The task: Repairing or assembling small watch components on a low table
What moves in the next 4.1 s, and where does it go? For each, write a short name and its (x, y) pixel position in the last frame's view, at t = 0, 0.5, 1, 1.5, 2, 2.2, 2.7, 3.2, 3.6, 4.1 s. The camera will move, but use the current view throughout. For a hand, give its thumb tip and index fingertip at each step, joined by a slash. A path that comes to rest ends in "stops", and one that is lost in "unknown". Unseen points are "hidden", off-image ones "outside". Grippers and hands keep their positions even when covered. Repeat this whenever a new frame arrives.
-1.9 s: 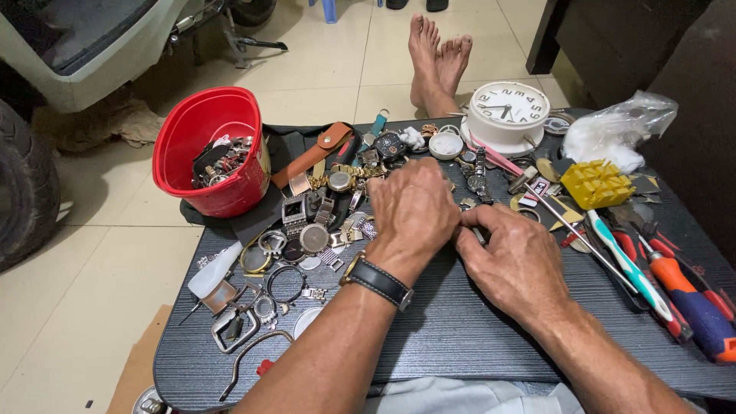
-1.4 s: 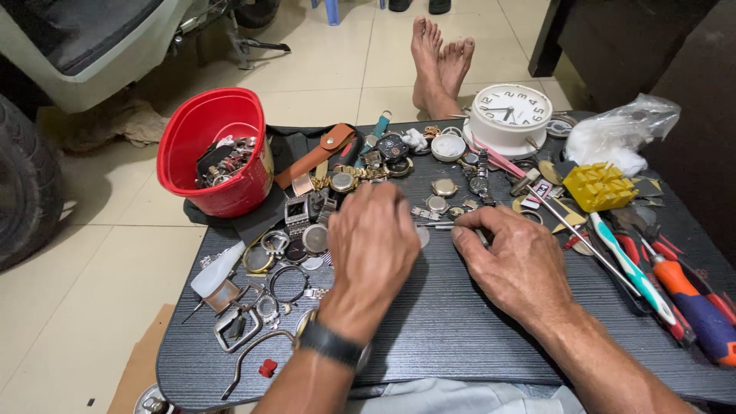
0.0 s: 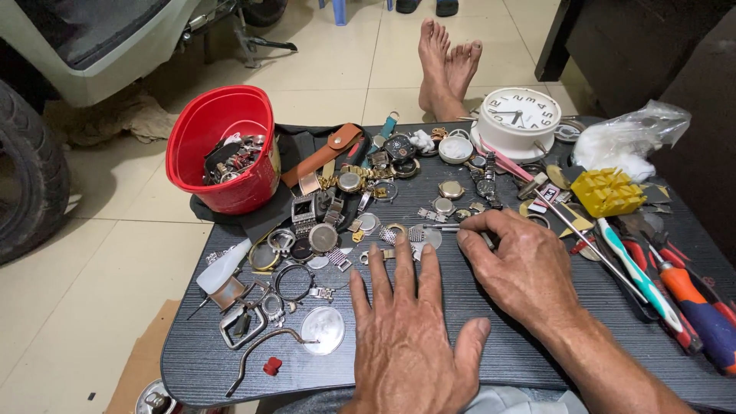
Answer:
steel watch with mesh band: (391, 233) (391, 233) (391, 233) (399, 241) (406, 249) (410, 252) (421, 242) (438, 250) (451, 249) (452, 245)
thin steel rod tool: (444, 228) (442, 229) (463, 227) (490, 224) stops
left hand: (485, 328)/(426, 255) (480, 317)/(426, 256) (461, 328)/(420, 275) (449, 325)/(433, 319) (398, 258)/(382, 221) (403, 265)/(390, 243) (419, 278)/(407, 229) (419, 232)/(412, 230) (436, 202)/(438, 180) (413, 170)/(408, 130)
right hand: (466, 237)/(468, 238) (465, 238)/(465, 236) (421, 237)/(432, 227) (390, 241)/(396, 241) (402, 254)/(409, 243) (411, 261)/(418, 243) (430, 256)/(433, 256) (447, 239)/(446, 243) (462, 238)/(463, 241) (465, 233)/(466, 242)

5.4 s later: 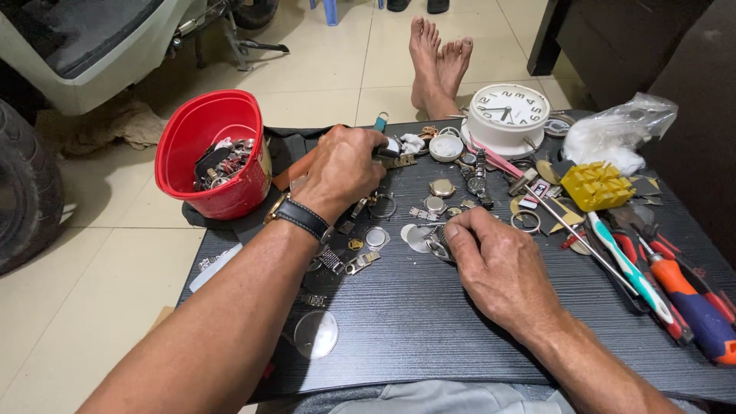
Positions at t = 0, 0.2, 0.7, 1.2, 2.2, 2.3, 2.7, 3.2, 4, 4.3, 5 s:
black chunky watch: (388, 149) (382, 150) (388, 161) (396, 162) stops
steel watch with mesh band: (440, 244) (439, 243) (439, 243) (439, 243) (418, 254) (416, 255) (407, 260) (407, 260) hidden hidden hidden
left hand: (377, 166)/(387, 147) (371, 157)/(381, 138) (391, 183)/(384, 141) (399, 188)/(385, 147) (386, 144)/(382, 135) (387, 150)/(385, 139) (404, 207)/(402, 201) (400, 200)/(397, 194) (453, 229)/(445, 198) (438, 240)/(436, 204) (421, 222)/(417, 212)
right hand: (455, 228)/(449, 238) (455, 227)/(447, 238) (453, 229)/(448, 237) (453, 228)/(447, 236) (392, 246)/(389, 245) (387, 248)/(382, 245) (453, 215)/(446, 209) (486, 222)/(482, 212) (472, 225)/(468, 218) (506, 211)/(496, 216) (505, 221)/(504, 206)

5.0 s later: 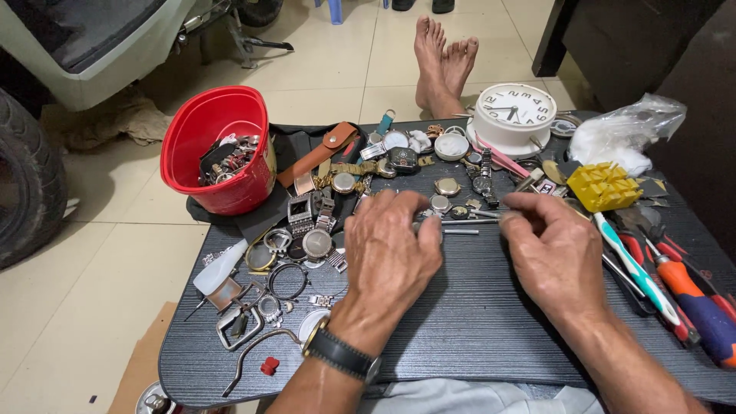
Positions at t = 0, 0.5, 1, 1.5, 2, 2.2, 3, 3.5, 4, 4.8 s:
dark metal bracelet watch: (483, 183) (483, 183) (490, 167) (470, 185) (449, 206) (449, 208) (438, 212) (455, 206) stops
left hand: (427, 220)/(423, 210) (488, 187)/(463, 182) (488, 185)/(468, 179) (463, 178)/(469, 176) (438, 197)/(457, 194) (426, 194)/(449, 195) (400, 195)/(422, 190) (436, 202)/(447, 199) (449, 208)/(451, 205) (449, 210)/(452, 207)
right hand: (511, 220)/(509, 206) (506, 217)/(510, 202) (507, 217)/(511, 203) (509, 214)/(511, 201) (502, 215)/(504, 198) (489, 221)/(487, 206) (478, 229)/(480, 229) (484, 223)/(480, 227) (470, 219)/(475, 220) (469, 222)/(467, 217)

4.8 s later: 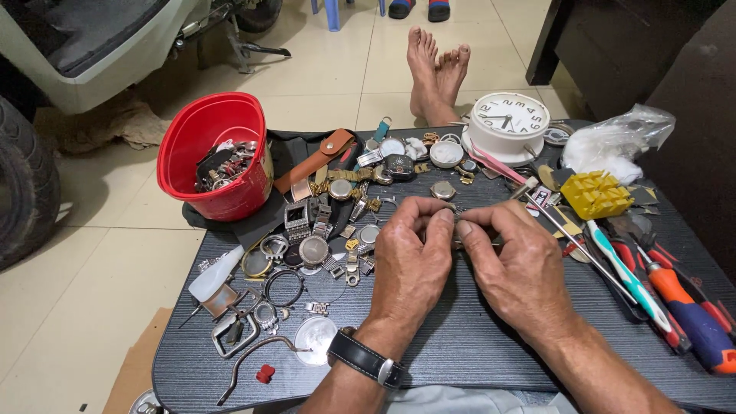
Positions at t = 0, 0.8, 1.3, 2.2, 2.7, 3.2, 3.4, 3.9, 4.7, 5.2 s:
left hand: (446, 218)/(448, 215) (448, 223)/(452, 221) (451, 223)/(464, 220) (447, 224)/(456, 227) (454, 225)/(459, 227) (441, 215)/(451, 219) (445, 217)/(452, 221) (445, 218)/(456, 223) stops
right hand: (465, 230)/(463, 225) (466, 232)/(462, 224) (478, 214)/(472, 214) (467, 225)/(461, 228) (470, 226)/(461, 228) (479, 227)/(477, 211) (467, 232)/(479, 206) (470, 231)/(487, 212) (470, 234)/(485, 216) (485, 221)/(475, 201)

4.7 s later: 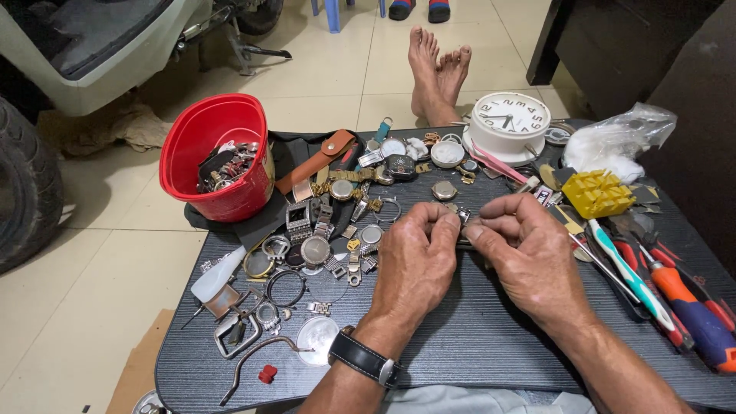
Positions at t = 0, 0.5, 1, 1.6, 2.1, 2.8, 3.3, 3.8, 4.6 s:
right hand: (471, 233)/(485, 215) (485, 220)/(475, 200) (492, 212)/(497, 204) (478, 219)/(485, 203) (464, 223)/(472, 205) (471, 214)/(476, 198) (469, 216)/(475, 200) (472, 215)/(481, 200) (471, 222)/(484, 203)

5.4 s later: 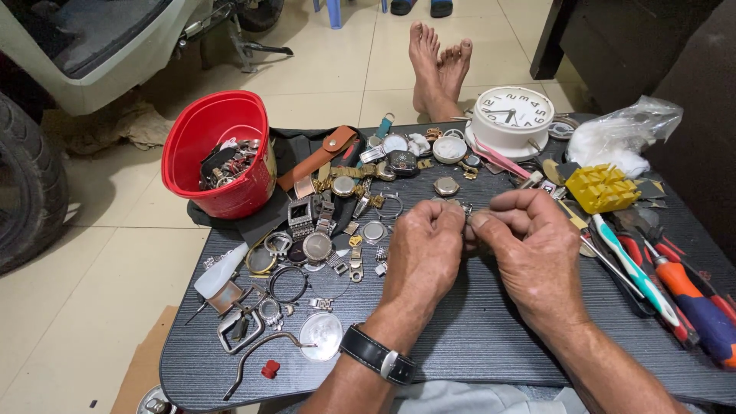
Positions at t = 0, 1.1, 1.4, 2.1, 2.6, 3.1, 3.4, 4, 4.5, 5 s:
dark metal bracelet watch: (467, 213) (457, 207) (459, 207) (454, 208) (467, 183) (475, 165) (476, 153) (488, 171) (482, 178) (482, 178)
left hand: (453, 215)/(465, 223) (450, 217)/(458, 224) (451, 217)/(457, 224) (442, 213)/(451, 219) (447, 147)/(457, 155) (456, 129)/(465, 137) (473, 122)/(482, 131) (459, 138)/(467, 150) (446, 168)/(452, 176) (386, 221)/(394, 218)
right hand: (476, 222)/(492, 205) (481, 193)/(452, 158) (476, 182)/(468, 179) (467, 214)/(452, 201) (461, 258)/(447, 217) (494, 160)/(492, 147) (473, 201)/(479, 173) (501, 184)/(501, 177) (503, 189)/(494, 175) (472, 249)/(471, 237)

